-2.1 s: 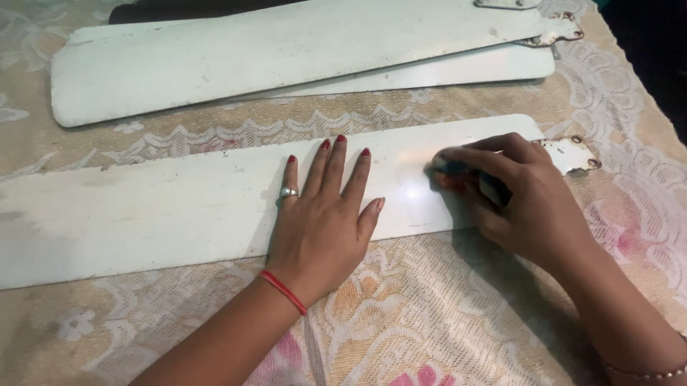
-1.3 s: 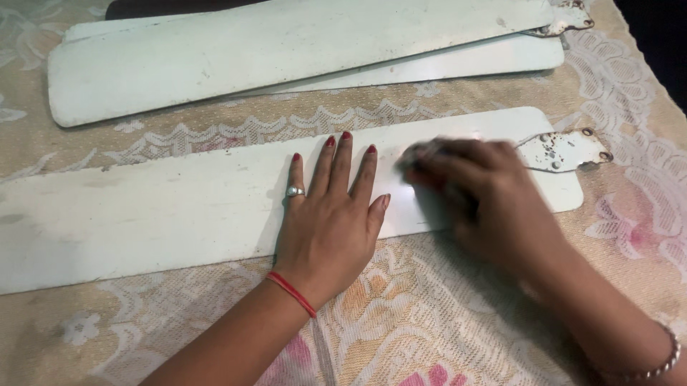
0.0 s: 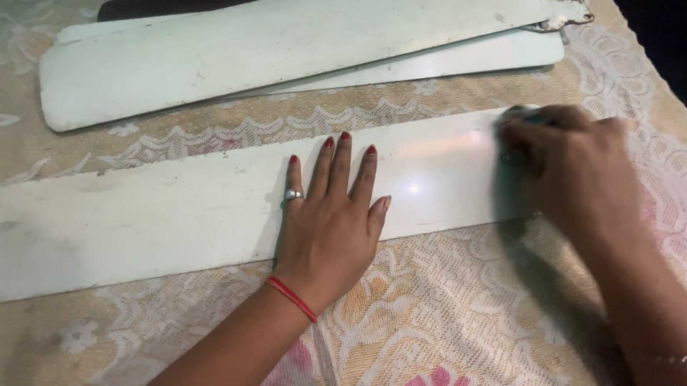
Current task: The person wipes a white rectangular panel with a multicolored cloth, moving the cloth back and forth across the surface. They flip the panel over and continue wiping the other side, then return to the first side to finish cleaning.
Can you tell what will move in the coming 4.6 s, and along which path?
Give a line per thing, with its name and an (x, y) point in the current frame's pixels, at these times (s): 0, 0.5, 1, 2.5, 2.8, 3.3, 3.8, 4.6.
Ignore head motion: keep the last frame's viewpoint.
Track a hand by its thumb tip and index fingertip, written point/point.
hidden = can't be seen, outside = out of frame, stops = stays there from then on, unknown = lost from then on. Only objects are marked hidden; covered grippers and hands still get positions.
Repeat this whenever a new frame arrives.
multicolored cloth: (520, 131) (539, 132) (560, 145) (540, 163) (571, 145) (531, 157) (508, 167) (551, 167)
right hand: (527, 159)/(511, 128) (545, 149)/(527, 128) (562, 168)/(570, 126) (541, 192)/(546, 159) (566, 172)/(583, 121) (529, 189)/(534, 137) (515, 192)/(489, 157) (548, 188)/(553, 151)

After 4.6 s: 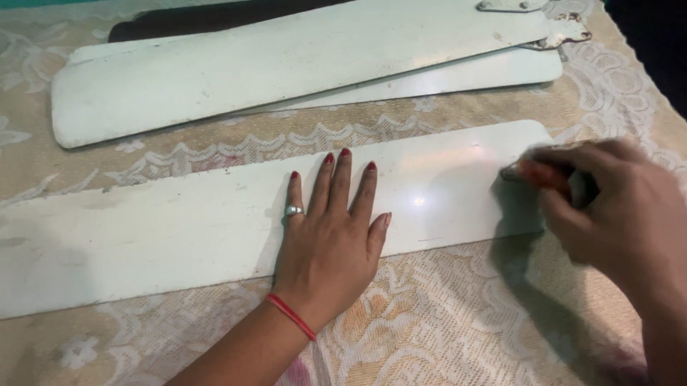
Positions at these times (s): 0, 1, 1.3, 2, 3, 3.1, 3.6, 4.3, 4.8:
white metal fan blade: (287, 218) (287, 218) (289, 222) (283, 218) (283, 197) (285, 203) (296, 202) (257, 202) (259, 202)
multicolored cloth: (552, 178) (468, 224) (469, 226) (541, 180) (541, 211) (548, 222) (589, 182) (584, 177) (599, 144)
left hand: (385, 216)/(366, 167) (320, 202)/(257, 166) (311, 162)/(259, 170) (347, 175)/(282, 169) (315, 202)/(309, 231) (314, 223)/(308, 236) (348, 287)/(336, 140) (316, 270)/(301, 138) (359, 260)/(326, 133)
right hand: (550, 200)/(554, 162) (456, 256)/(442, 205) (453, 256)/(443, 204) (518, 198)/(545, 121) (523, 231)/(525, 179) (529, 236)/(517, 187) (570, 170)/(600, 132) (570, 169)/(571, 134) (575, 162)/(605, 109)

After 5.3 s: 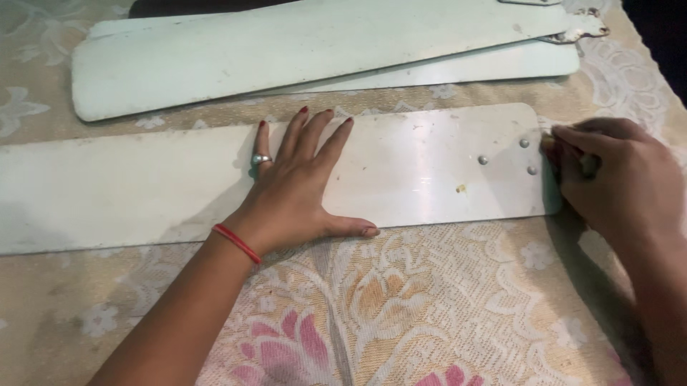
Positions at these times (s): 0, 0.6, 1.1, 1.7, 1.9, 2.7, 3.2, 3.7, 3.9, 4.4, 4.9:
multicolored cloth: (567, 157) (566, 159) (567, 159) (589, 194) (575, 166) (544, 167) (554, 176) (542, 130) (554, 163) (527, 148) (532, 127)
left hand: (374, 242)/(342, 123) (375, 246)/(346, 123) (375, 245)/(346, 125) (375, 244)/(348, 127) (374, 244)/(349, 130) (374, 245)/(350, 132) (380, 244)/(353, 130) (380, 243)/(354, 133) stops
right hand: (566, 161)/(569, 143) (571, 166)/(564, 146) (566, 161)/(563, 145) (572, 172)/(571, 157) (576, 156)/(582, 144) (531, 187)/(533, 153) (556, 185)/(548, 167) (540, 140)/(543, 120) (548, 176)/(549, 165) (529, 156)/(513, 142) (532, 138)/(528, 122)

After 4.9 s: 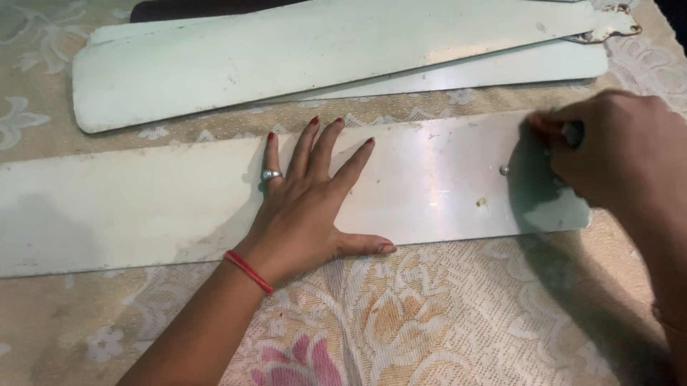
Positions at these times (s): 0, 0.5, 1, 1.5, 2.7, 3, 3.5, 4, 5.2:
multicolored cloth: (553, 132) (533, 134) (524, 126) (510, 127) (444, 154) (448, 141) (452, 153) (465, 163) (535, 192)
right hand: (553, 144)/(548, 126) (533, 145)/(525, 124) (513, 131)/(508, 107) (499, 130)/(489, 109) (440, 165)/(422, 143) (452, 148)/(427, 127) (452, 155)/(430, 138) (473, 185)/(441, 156) (529, 218)/(497, 191)

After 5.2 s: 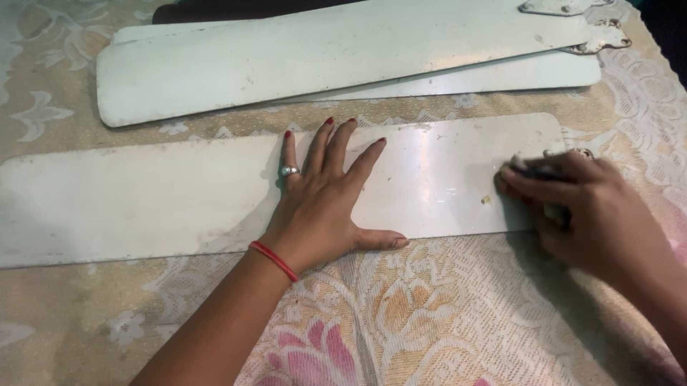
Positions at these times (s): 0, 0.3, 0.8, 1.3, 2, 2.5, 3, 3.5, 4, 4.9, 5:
white metal fan blade: (297, 191) (297, 191) (297, 191) (297, 191) (297, 191) (297, 191) (297, 191) (297, 191) (297, 191) (337, 213) (336, 214)
multicolored cloth: (535, 188) (539, 210) (543, 204) (553, 200) (521, 223) (498, 222) (449, 220) (434, 208) (401, 198) (505, 125) (475, 139)
right hand: (528, 213)/(498, 186) (533, 228)/(503, 202) (538, 218)/(511, 189) (545, 224)/(519, 191) (530, 249)/(505, 231) (496, 249)/(467, 225) (447, 246)/(418, 219) (444, 235)/(411, 203) (410, 231)/(390, 197) (498, 140)/(519, 100) (470, 147)/(465, 116)

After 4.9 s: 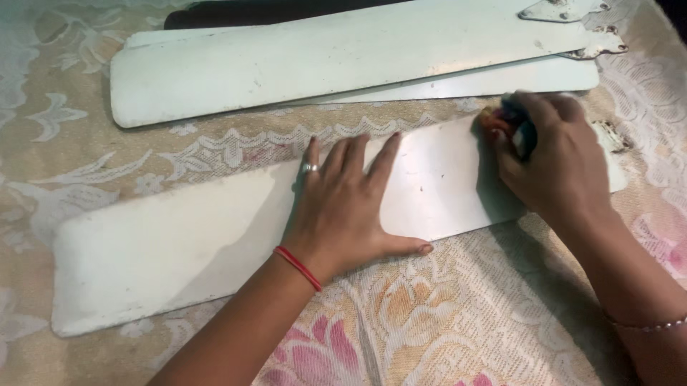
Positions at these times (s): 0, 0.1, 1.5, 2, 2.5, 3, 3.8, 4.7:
multicolored cloth: (508, 125) (478, 139) (446, 156) (439, 164) (463, 152) (465, 166) (491, 188) (485, 216)
left hand: (428, 259)/(391, 135) (429, 257)/(380, 137) (427, 255)/(374, 138) stops
right hand: (501, 140)/(522, 101) (473, 147)/(469, 117) (438, 154)/(426, 134) (433, 167)/(415, 143) (444, 157)/(439, 138) (458, 176)/(444, 159) (474, 200)/(460, 178) (481, 235)/(464, 218)

